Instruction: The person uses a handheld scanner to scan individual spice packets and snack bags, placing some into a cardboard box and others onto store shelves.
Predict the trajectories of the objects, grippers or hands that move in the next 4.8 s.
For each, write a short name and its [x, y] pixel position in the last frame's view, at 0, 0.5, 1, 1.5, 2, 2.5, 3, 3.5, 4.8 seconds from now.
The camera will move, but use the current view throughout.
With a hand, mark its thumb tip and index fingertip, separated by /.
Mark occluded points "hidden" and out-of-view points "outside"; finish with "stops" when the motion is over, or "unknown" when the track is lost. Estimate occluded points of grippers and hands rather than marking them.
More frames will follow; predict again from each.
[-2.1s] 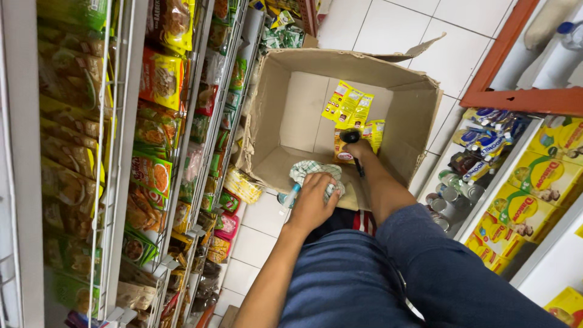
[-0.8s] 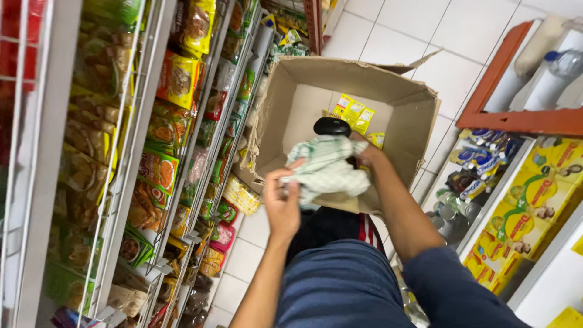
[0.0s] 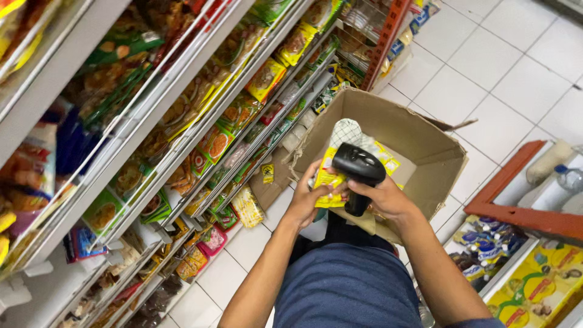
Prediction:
black handheld barcode scanner: [359, 171] [367, 165] [327, 182] [311, 205] [346, 113] [320, 140] [322, 180] [317, 168] [143, 198]
green and white checkered cloth: [350, 136] [330, 165] [297, 191] [280, 194] [292, 139] [285, 156] [261, 182] stops
yellow Sasa seasoning packet with red label: [329, 180] [322, 203] [307, 186] [287, 192] [262, 202] [274, 199] [287, 187] [284, 201] [55, 245]
left hand: [332, 187]/[329, 160] [311, 213]/[319, 186] [310, 190]/[315, 180] [292, 202]/[287, 181] [255, 208]/[261, 198] [277, 205]/[274, 194] [292, 193]/[281, 182] [283, 214]/[277, 211] [4, 297]/outside
right hand: [350, 186]/[342, 174] [352, 188]/[353, 166] [322, 196]/[327, 181] [318, 220]/[310, 198] [322, 134]/[328, 117] [321, 154]/[322, 143] [313, 196]/[318, 190] [315, 178]/[311, 175] [130, 232]/[123, 213]

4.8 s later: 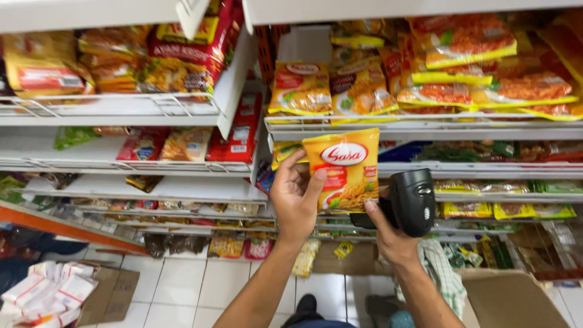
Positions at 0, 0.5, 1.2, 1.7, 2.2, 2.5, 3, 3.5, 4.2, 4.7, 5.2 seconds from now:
black handheld barcode scanner: [409, 203] [376, 145] [357, 118] [441, 214] outside outside outside outside outside outside outside
yellow Sasa seasoning packet with red label: [343, 171] [301, 117] [296, 96] [303, 100] stops
yellow Sasa Kentucky packet with maroon label: hidden hidden hidden hidden outside outside outside outside outside [441, 322] [404, 299]
left hand: [322, 172]/[308, 152] [275, 136]/[270, 129] [281, 125]/[277, 103] [403, 216]/[405, 211] outside outside outside outside outside [432, 321]/[434, 316] [385, 293]/[391, 297]
right hand: [368, 206]/[381, 195] [336, 153]/[354, 127] [327, 134]/[339, 99] [409, 216]/[419, 193] outside outside outside outside outside outside outside/[404, 324]

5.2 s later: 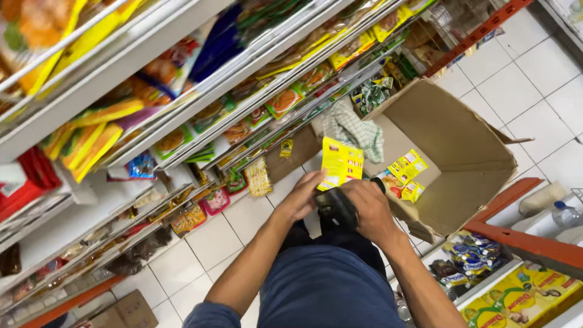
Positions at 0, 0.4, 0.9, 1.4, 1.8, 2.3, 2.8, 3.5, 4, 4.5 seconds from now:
black handheld barcode scanner: [337, 209] [337, 207] [312, 214] [336, 172] [324, 143] [278, 96] outside [320, 68] [450, 200] [462, 228]
yellow Sasa Kentucky packet with maroon label: [341, 164] [301, 158] [279, 163] [298, 173] [268, 163] [154, 95] [39, 5] outside hidden hidden
left hand: [324, 172]/[333, 170] [294, 177]/[301, 162] [294, 186]/[286, 167] [292, 218]/[284, 178] [249, 194]/[247, 181] [165, 174]/[117, 151] [58, 88]/[20, 57] [235, 114]/[219, 83] [427, 186]/[436, 170] [414, 196]/[413, 192]
right hand: [342, 206]/[342, 189] [322, 221]/[329, 217] [301, 228]/[308, 219] [304, 193]/[309, 163] [299, 174]/[298, 141] [231, 134]/[240, 90] [127, 48]/[136, 6] [279, 86]/[279, 53] [433, 197]/[433, 192] [458, 222]/[450, 218]

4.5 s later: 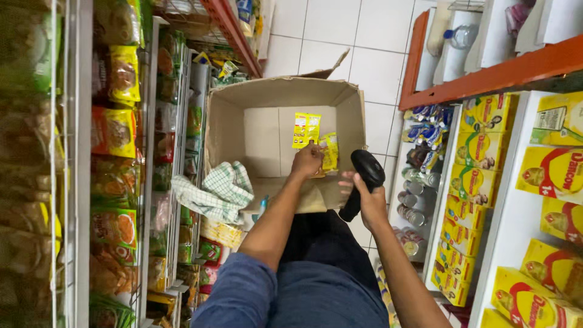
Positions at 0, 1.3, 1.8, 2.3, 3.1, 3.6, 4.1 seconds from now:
black handheld barcode scanner: [365, 176] [370, 169] [377, 152] [302, 205] outside [203, 320] outside
yellow Sasa seasoning packet with red label: [329, 151] [329, 149] [343, 173] [266, 248] outside outside outside
left hand: [322, 154]/[320, 149] [333, 155]/[335, 152] [332, 208]/[335, 202] [255, 225]/[265, 220] outside/[179, 320] outside outside
right hand: [357, 177]/[351, 173] [361, 171]/[352, 167] [365, 164]/[361, 158] [289, 230]/[290, 209] outside outside/[199, 323] outside

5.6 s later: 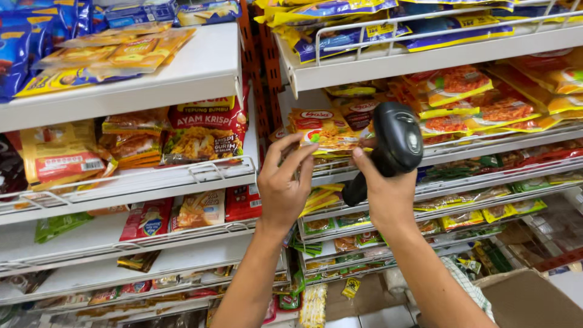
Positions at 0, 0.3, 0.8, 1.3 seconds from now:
black handheld barcode scanner: [394, 141] [387, 133] [447, 177] outside
yellow Sasa seasoning packet with red label: [323, 130] [322, 125] [323, 115] hidden
left hand: [312, 156]/[313, 143] [316, 155]/[314, 144] [398, 203]/[399, 197] [481, 323]/[486, 318]
right hand: [357, 153]/[368, 139] [356, 149]/[364, 129] [420, 188]/[420, 170] outside/[489, 323]

